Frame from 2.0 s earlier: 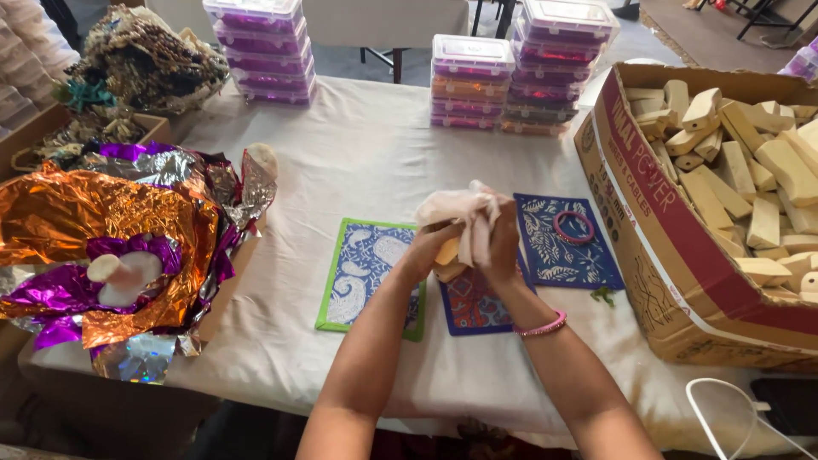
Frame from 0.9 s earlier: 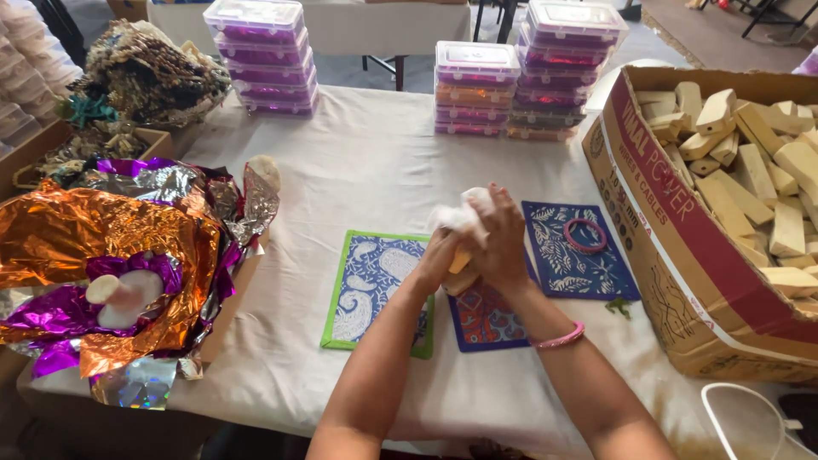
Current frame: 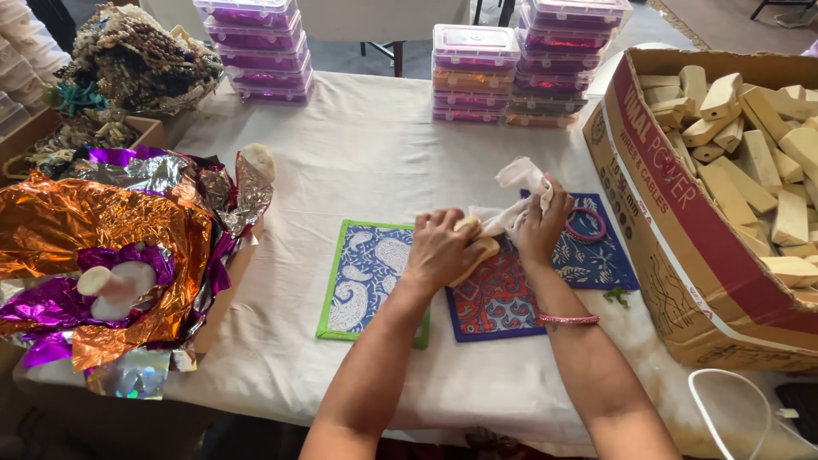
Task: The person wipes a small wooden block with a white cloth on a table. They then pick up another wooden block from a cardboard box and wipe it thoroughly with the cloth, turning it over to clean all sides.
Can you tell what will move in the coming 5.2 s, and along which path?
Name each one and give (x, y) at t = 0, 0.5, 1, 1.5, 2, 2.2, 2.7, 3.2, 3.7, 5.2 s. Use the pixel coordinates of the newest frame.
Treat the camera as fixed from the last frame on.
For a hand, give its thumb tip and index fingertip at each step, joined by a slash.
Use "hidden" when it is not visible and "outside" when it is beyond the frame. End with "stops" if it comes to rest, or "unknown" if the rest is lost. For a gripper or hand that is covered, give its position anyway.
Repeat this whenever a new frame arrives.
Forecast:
white cloth: (518, 198) (490, 197) (505, 191) (487, 194) (480, 208) (472, 213) (486, 191) (439, 233) (472, 210) (446, 197)
small wooden block: (463, 227) (454, 230) (445, 233) (437, 236) (437, 236) (437, 236) (437, 236) (452, 206) (441, 210) (420, 214)
small wooden block: (474, 259) (461, 226) (472, 237) (475, 232) (468, 249) (461, 237) (478, 259) (461, 278) stops
left hand: (484, 247)/(474, 215) (460, 214)/(454, 203) (483, 229)/(487, 216) (486, 243)/(487, 217) (474, 230)/(481, 221) (460, 221)/(462, 204) (473, 239)/(476, 228) (458, 223)/(453, 212) (435, 205)/(442, 190) (441, 206)/(434, 186)
right hand: (535, 191)/(547, 175) (497, 208)/(508, 190) (514, 198)/(518, 189) (500, 203)/(504, 186) (482, 218)/(491, 192) (487, 215)/(498, 193) (493, 203)/(498, 199) (446, 246)/(463, 205) (480, 220)/(480, 197) (438, 226)/(440, 202)

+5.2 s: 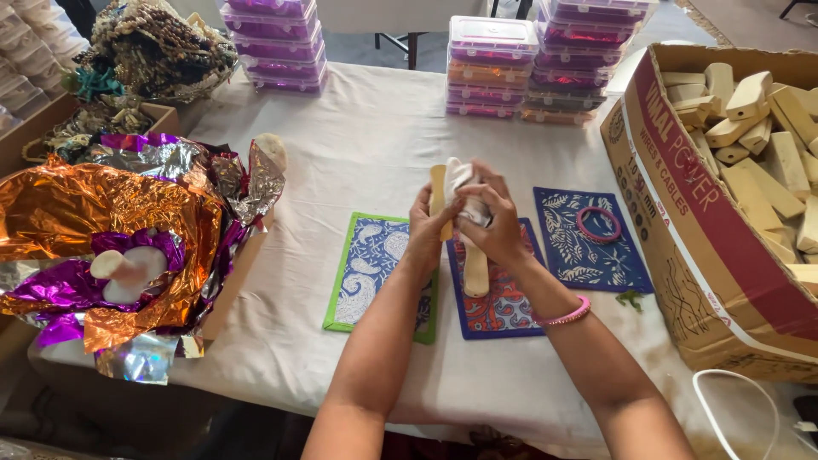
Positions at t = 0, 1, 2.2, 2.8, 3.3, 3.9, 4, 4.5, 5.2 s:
white cloth: (464, 189) (432, 221) (441, 213) (452, 207) (468, 194) (481, 185) (463, 205) (505, 174) (443, 204)
small wooden block: (440, 202) (433, 195) (452, 195) (465, 192) (455, 218) (458, 208) (469, 191) (465, 200) (441, 183)
left hand: (458, 198)/(452, 178) (436, 201)/(449, 193) (421, 188)/(451, 186) (443, 184)/(458, 165) (435, 177)/(470, 177) (431, 175)/(472, 173) (430, 175)/(471, 171) (469, 186)/(473, 175) (430, 183)/(436, 162)
right hand: (455, 218)/(457, 194) (446, 211)/(450, 193) (452, 225)/(443, 202) (455, 229)/(451, 198) (457, 221)/(453, 193) (483, 212)/(476, 184) (475, 221)/(467, 194) (497, 195)/(496, 169) (444, 236)/(435, 219)

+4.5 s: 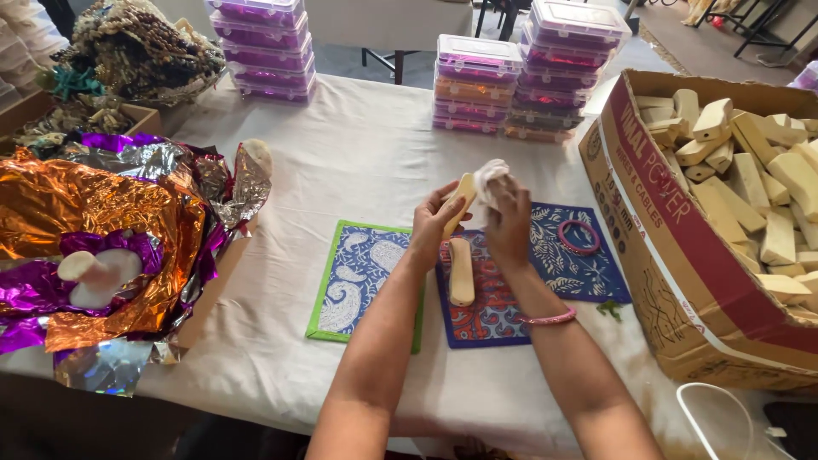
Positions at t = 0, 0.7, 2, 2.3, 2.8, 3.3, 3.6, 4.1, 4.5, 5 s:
white cloth: (492, 183) (434, 209) (450, 190) (432, 214) (453, 191) (476, 185) (465, 184) (433, 199) (452, 187) (446, 197)
small wooden block: (459, 203) (430, 187) (441, 218) (443, 196) (439, 226) (444, 195) (439, 207) (432, 201) (427, 216) (433, 226)
left hand: (458, 193)/(461, 184) (420, 190)/(425, 170) (403, 186)/(445, 188) (410, 184)/(442, 178) (432, 192)/(451, 194) (426, 182)/(442, 180) (432, 195)/(440, 186) (415, 193)/(429, 191) (426, 201)/(438, 190) (434, 201)/(449, 198)
right hand: (485, 203)/(484, 178) (434, 240)/(426, 223) (444, 226)/(437, 213) (436, 236)/(428, 222) (449, 224)/(446, 211) (461, 220)/(460, 196) (465, 213)/(464, 190) (437, 229)/(422, 213) (454, 225)/(440, 202) (454, 222)/(450, 202)

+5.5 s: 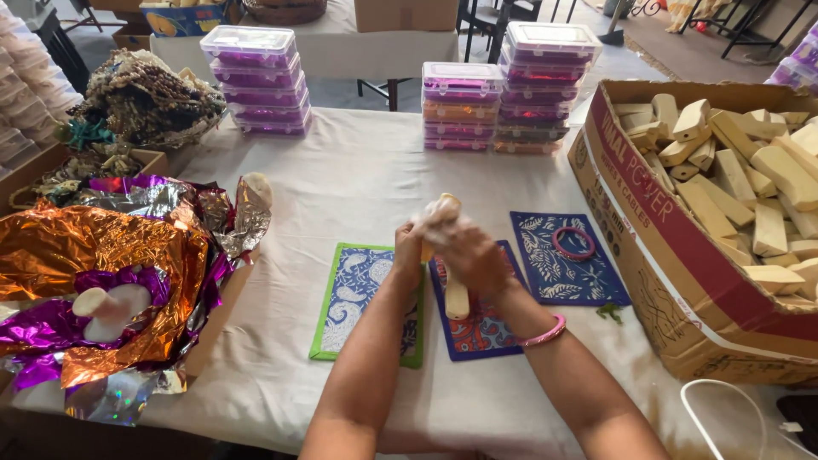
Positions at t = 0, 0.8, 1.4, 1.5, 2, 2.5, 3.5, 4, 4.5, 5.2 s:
white cloth: (436, 220) (497, 210) (472, 191) (471, 196) (442, 224) (422, 238) (418, 236) (427, 227) (458, 201) (440, 227)
small wooden block: (440, 220) (421, 241) hidden hidden hidden hidden hidden (395, 240) (395, 240) (437, 261)
small wooden block: (456, 293) (456, 293) (444, 233) (438, 225) (441, 215) (439, 215) (427, 215) (431, 232) (435, 240) (453, 279)
left hand: (425, 222)/(436, 215) (482, 258)/(452, 255) (436, 214)/(451, 213) (443, 214)/(450, 205) (435, 218)/(440, 198) (428, 216)/(436, 201) (409, 213)/(417, 200) (426, 215)/(436, 205) (430, 219)/(440, 210) (437, 227)/(441, 219)
right hand: (438, 251)/(424, 238) (503, 211)/(501, 202) (467, 227)/(465, 205) (468, 227)/(468, 205) (456, 242)/(444, 226) (442, 252)/(428, 241) (426, 259)/(412, 242) (433, 253)/(417, 239) (463, 229)/(453, 210) (453, 244)/(445, 231)

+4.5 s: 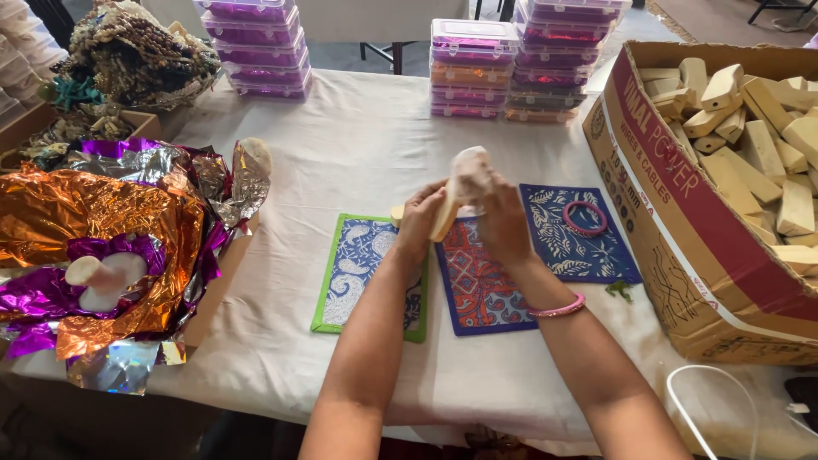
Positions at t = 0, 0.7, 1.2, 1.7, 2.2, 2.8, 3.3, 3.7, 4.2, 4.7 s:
white cloth: (469, 172) (450, 199) (434, 200) (444, 200) (454, 186) (481, 175) (504, 168) (521, 161) (498, 164) (501, 186)
small wooden block: (401, 212) (444, 235) (450, 207) (445, 201) (441, 213) (437, 201) (450, 207) stops
small wooden block: (446, 212) (464, 253) (464, 253) (464, 253) (464, 253) (464, 253) (464, 253) (469, 214) (450, 179) (456, 197)
left hand: (439, 191)/(449, 182) (445, 200)/(450, 191) (454, 205)/(448, 197) (433, 188)/(440, 177) (436, 187)/(453, 192) (434, 186)/(441, 177) (462, 211)/(458, 193) (478, 229)/(477, 211) (454, 188)/(448, 171) (445, 219)/(456, 189)
right hand: (473, 202)/(464, 182) (463, 218)/(455, 203) (451, 223)/(441, 206) (456, 224)/(442, 208) (461, 213)/(442, 199) (484, 198)/(481, 183) (499, 187)/(500, 169) (516, 181)/(522, 162) (498, 186)/(494, 169) (495, 198)/(515, 156)

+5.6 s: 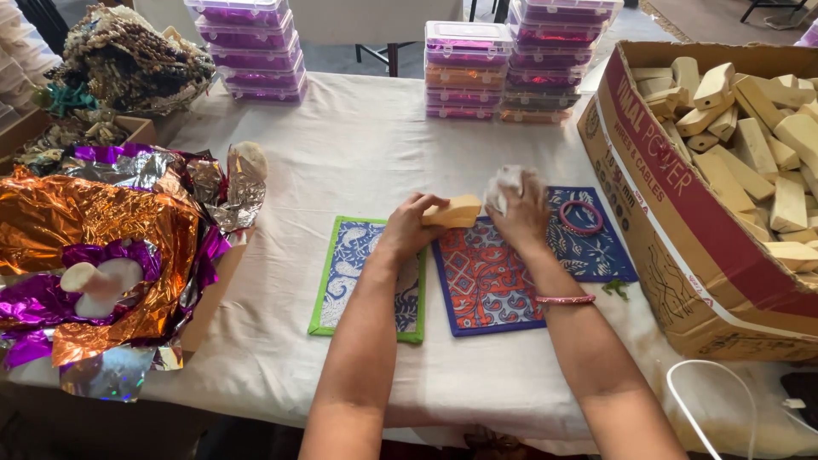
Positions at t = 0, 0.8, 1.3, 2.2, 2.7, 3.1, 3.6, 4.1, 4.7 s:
white cloth: (507, 187) (432, 203) (451, 204) (464, 198) (480, 198) (487, 174) (500, 167) (474, 184) (487, 201)
small wooden block: (450, 220) (440, 220) (433, 221) (438, 221) (456, 221) (461, 217) (466, 208) (462, 215) (458, 224)
small wooden block: (451, 207) (439, 210) (432, 212) (437, 213) (457, 210) (458, 209) (457, 202) (457, 206) (457, 212)
left hand: (445, 230)/(445, 203) (434, 230)/(419, 167) (443, 231)/(433, 168) (435, 234)/(433, 173) (452, 215)/(447, 198) (468, 234)/(457, 192) (448, 203)/(457, 185) (452, 205)/(454, 185) (468, 237)/(457, 203)
right hand: (492, 197)/(510, 170) (423, 224)/(423, 211) (439, 211)/(444, 202) (454, 214)/(450, 197) (476, 200)/(479, 187) (487, 195)/(492, 185) (499, 191)/(505, 173) (459, 206)/(474, 173) (483, 218)/(480, 197)

